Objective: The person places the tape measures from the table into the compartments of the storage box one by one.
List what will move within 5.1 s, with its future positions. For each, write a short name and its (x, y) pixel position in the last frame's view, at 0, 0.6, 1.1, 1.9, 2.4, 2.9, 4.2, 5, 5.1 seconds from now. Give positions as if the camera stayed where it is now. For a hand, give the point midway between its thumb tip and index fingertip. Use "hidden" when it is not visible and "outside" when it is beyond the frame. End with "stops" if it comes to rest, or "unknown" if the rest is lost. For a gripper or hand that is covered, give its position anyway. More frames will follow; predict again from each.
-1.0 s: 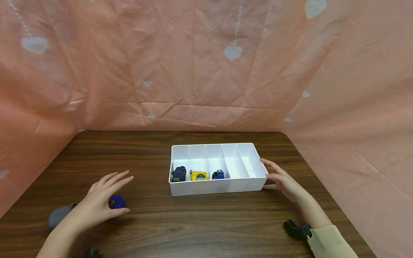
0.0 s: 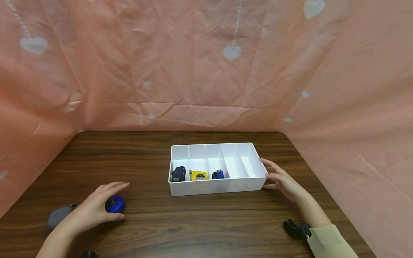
round blue tape measure: (115, 205) (115, 205) (114, 206) (113, 206) (114, 205) (114, 203) (116, 192) (119, 184) (120, 182)
left hand: (132, 200) (131, 202) (129, 205) (126, 206) (127, 206) (127, 203) (126, 191) (131, 182) (131, 181)

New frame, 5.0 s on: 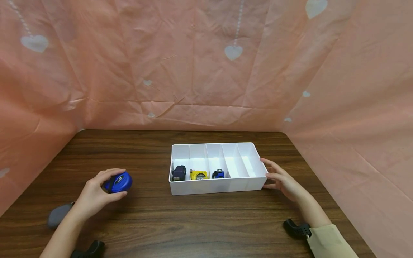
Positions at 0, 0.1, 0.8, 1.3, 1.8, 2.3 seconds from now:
round blue tape measure: (119, 183) (120, 181) (130, 175) (135, 170) (142, 165) (150, 161)
left hand: (131, 181) (132, 180) (143, 175) (147, 169) (154, 164) (162, 160)

